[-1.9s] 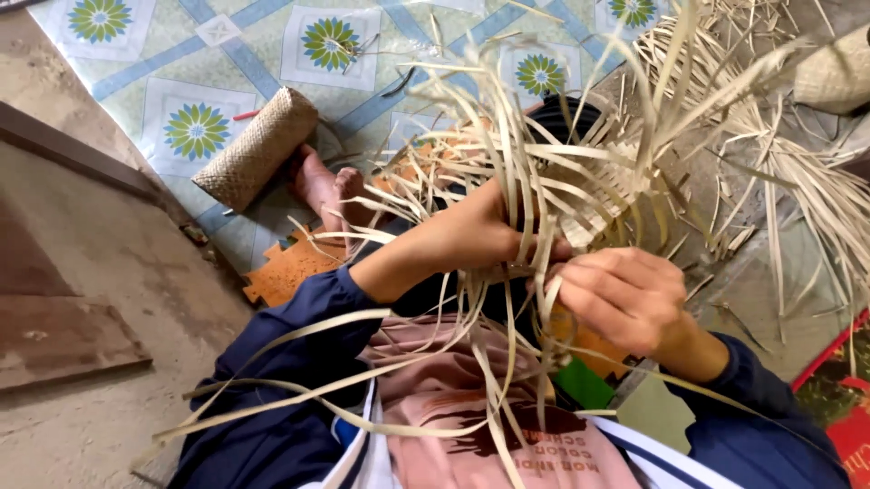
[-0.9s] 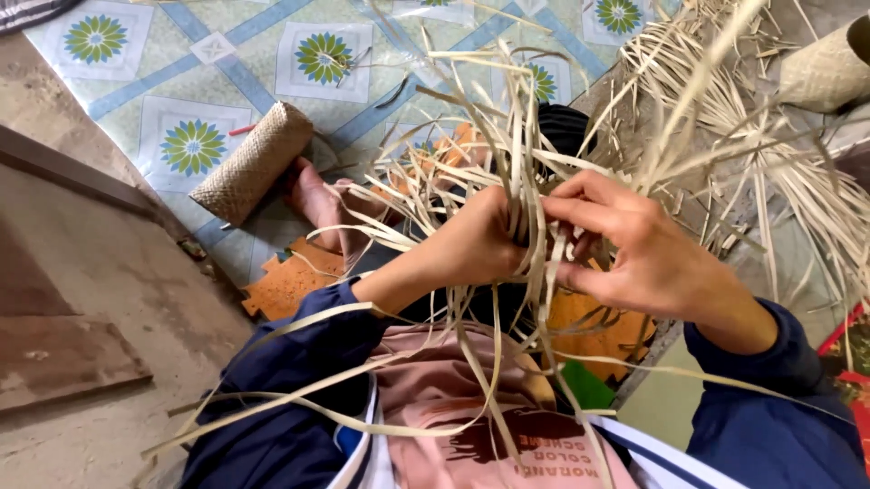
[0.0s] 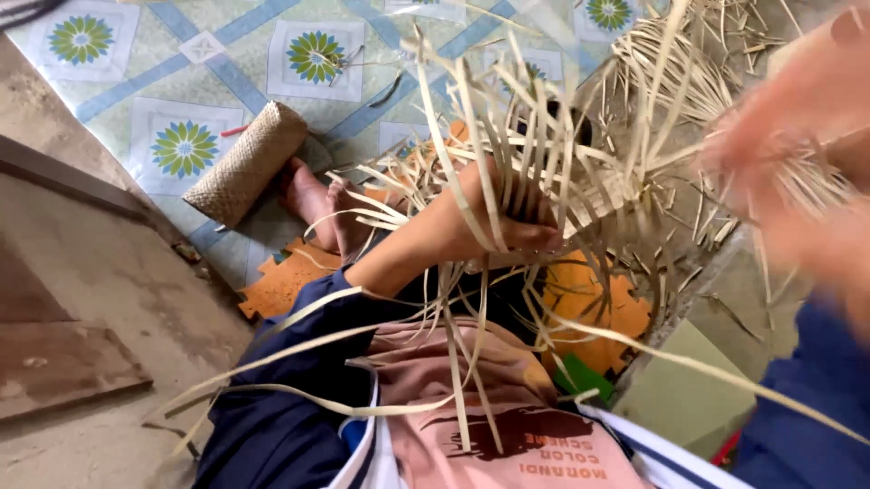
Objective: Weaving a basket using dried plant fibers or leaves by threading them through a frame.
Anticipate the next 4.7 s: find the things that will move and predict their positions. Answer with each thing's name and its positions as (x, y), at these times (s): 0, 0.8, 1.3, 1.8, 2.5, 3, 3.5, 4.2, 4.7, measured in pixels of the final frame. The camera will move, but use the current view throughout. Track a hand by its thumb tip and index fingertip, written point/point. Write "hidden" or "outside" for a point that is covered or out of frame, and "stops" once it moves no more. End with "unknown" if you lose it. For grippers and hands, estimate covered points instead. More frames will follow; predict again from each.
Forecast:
partly woven basket with loose leaf strips: (560, 206) (567, 207) (543, 202) (556, 192) (549, 205) (545, 203) (548, 206) (576, 201) (574, 195)
left hand: (549, 242)/(545, 227) (553, 255)/(501, 127) (551, 215)/(514, 121) (560, 190)/(517, 101) (514, 256)/(479, 208) (532, 264)/(516, 233) (525, 221)/(523, 225) (574, 258)/(551, 205) (590, 250)/(585, 213)
right hand: (751, 232)/(743, 197) (578, 271)/(565, 258) (474, 293)/(468, 264) (690, 400)/(681, 407) (585, 274)/(580, 260) (543, 246)/(539, 245) (544, 270)/(611, 268) (531, 258)/(621, 192) (525, 248)/(587, 220)

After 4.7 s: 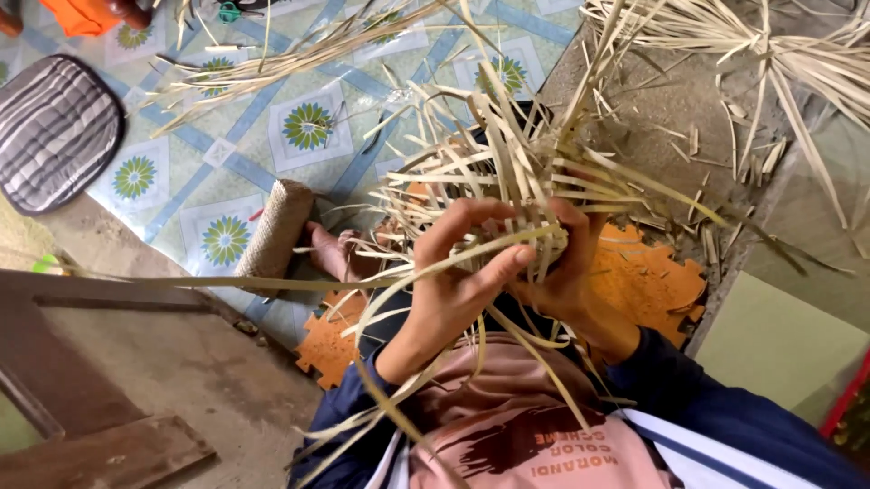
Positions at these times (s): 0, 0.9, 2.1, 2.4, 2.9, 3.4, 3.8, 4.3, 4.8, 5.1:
partly woven basket with loose leaf strips: (517, 190) (523, 198) (480, 212) (479, 204) (482, 209) (478, 216) (471, 222) (483, 217) (482, 206) (484, 200)
left hand: (534, 244)/(520, 209) (516, 236)/(515, 245) (493, 248)/(481, 254) (488, 244)/(468, 252) (478, 250)/(465, 250) (478, 253)/(470, 253) (480, 241)/(466, 232) (500, 261)/(497, 247) (493, 258)/(491, 253) (483, 242)/(491, 253)
right hand: (497, 251)/(552, 204) (496, 255)/(568, 207) (500, 232)/(502, 219) (487, 224)/(495, 216) (495, 243)/(493, 237) (482, 274)/(486, 267) (488, 269)/(484, 265) (491, 236)/(490, 232) (504, 238)/(506, 225) (508, 258)/(493, 255)

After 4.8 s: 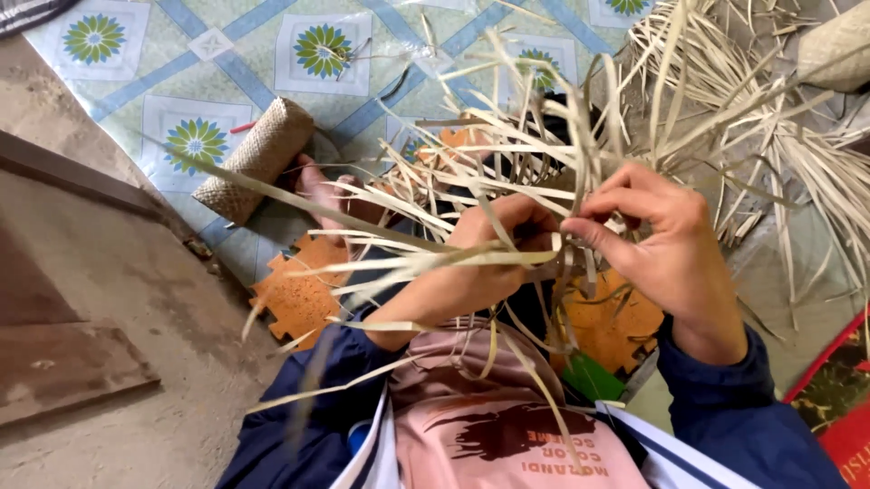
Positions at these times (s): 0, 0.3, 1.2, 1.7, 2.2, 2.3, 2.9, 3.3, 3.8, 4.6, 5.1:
partly woven basket with loose leaf strips: (555, 190) (555, 185) (554, 189) (557, 191) (562, 190) (557, 190) (573, 117) (551, 163) (552, 172) (549, 183) (542, 183)
left hand: (547, 245)/(548, 240) (538, 227)/(539, 240) (556, 248)/(555, 244) (564, 251)/(566, 241) (548, 226)/(546, 230) (548, 232)/(551, 232) (566, 160)/(562, 172) (534, 218)/(548, 218) (541, 239)/(555, 241) (548, 245)/(557, 246) (537, 260)/(558, 254)
right hand: (566, 229)/(573, 216) (557, 251)/(548, 243) (571, 230)/(563, 234) (578, 222)/(602, 148) (567, 261)/(563, 254) (565, 271)/(556, 261) (541, 219)/(631, 121) (561, 238)/(558, 219) (571, 225)/(562, 226) (570, 261)/(570, 252) (638, 241)/(608, 231)

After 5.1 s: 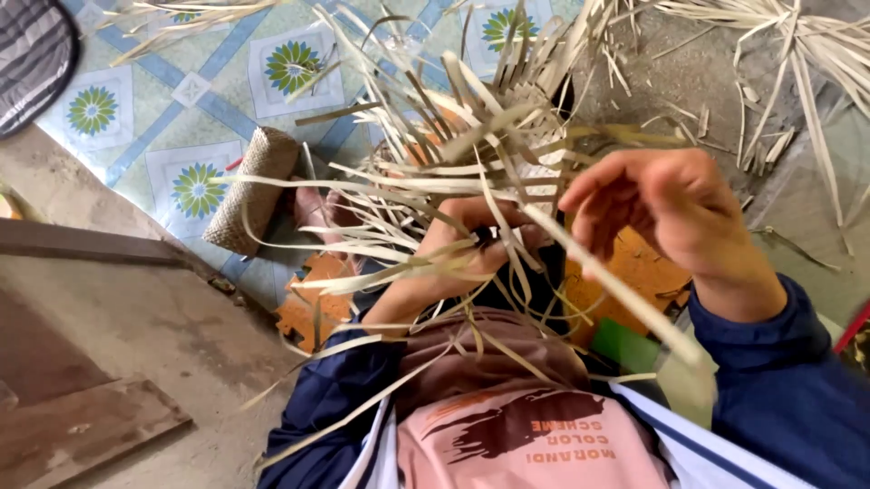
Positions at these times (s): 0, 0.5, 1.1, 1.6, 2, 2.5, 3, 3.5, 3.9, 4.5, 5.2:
partly woven basket with loose leaf strips: (500, 166) (497, 167) (472, 167) (467, 166) (477, 166) (468, 155) (477, 149) (490, 155) (494, 157) (505, 165) (489, 162)
left hand: (513, 245)/(534, 233) (526, 227)/(523, 237) (519, 174)/(520, 171) (462, 172)/(480, 157) (186, 85)/(212, 91) (433, 179)/(402, 205) (523, 203)/(508, 195) (543, 228)/(538, 216) (518, 236)/(486, 200) (518, 248)/(489, 202) (508, 209)/(507, 219)
right hand: (597, 209)/(564, 205) (542, 240)/(535, 238) (496, 217)/(504, 212) (617, 259)/(607, 248) (677, 140)/(642, 161) (628, 171)/(577, 206) (682, 375)/(554, 332) (553, 220)/(540, 184) (571, 227)/(588, 214) (382, 322)/(387, 314) (509, 204)/(541, 193)

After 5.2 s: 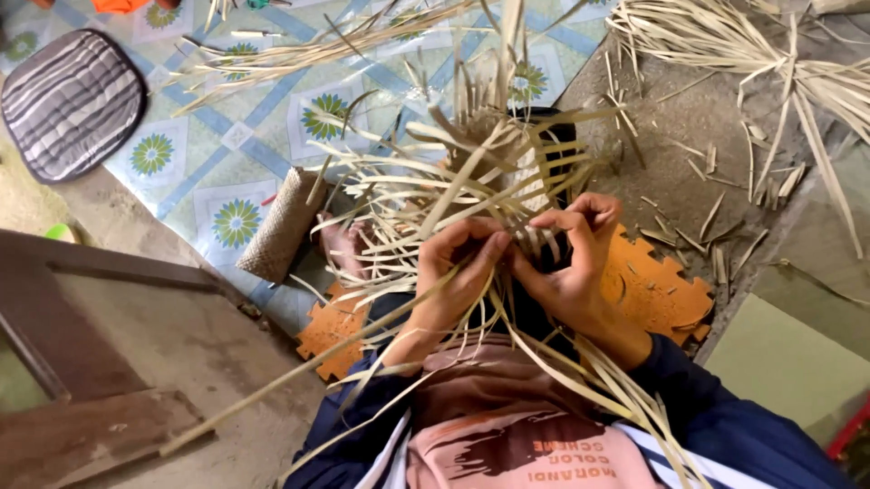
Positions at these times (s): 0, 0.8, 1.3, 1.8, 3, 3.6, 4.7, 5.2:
left hand: (510, 235)/(509, 245) (517, 256)/(512, 265) (502, 254)/(498, 262) (506, 253)/(503, 242) (506, 237)/(485, 237) (501, 239)/(477, 232) (508, 245)/(512, 257) (511, 249)/(509, 262)
right hand: (512, 231)/(540, 221) (511, 234)/(517, 219) (510, 227)/(526, 208) (510, 240)/(514, 228) (511, 250)/(511, 249) (508, 263)/(500, 244) (527, 257)/(525, 237) (533, 261)/(517, 261)

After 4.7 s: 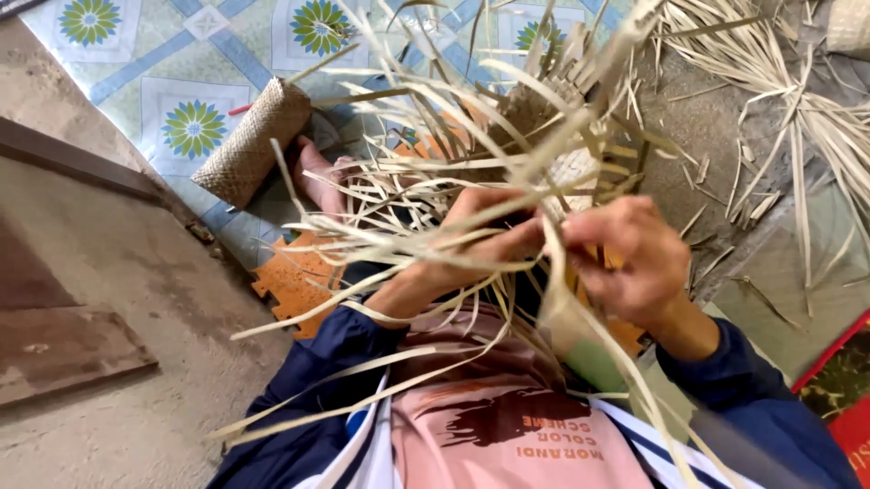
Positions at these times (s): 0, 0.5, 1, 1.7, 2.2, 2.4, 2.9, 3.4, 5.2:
left hand: (542, 224)/(541, 237) (546, 229)/(537, 242) (548, 241)/(547, 242) (546, 230)/(552, 224) (542, 237)/(547, 214) (550, 250)/(552, 218) (548, 251)/(549, 223) (546, 247)/(542, 219) (546, 223)/(548, 208)
right hand: (558, 241)/(566, 220) (565, 247)/(551, 244) (563, 233)/(557, 231) (567, 252)/(552, 254) (567, 243)/(561, 237) (566, 242)/(560, 236) (567, 255)/(561, 246) (564, 266)/(563, 257) (833, 193)/(846, 229)

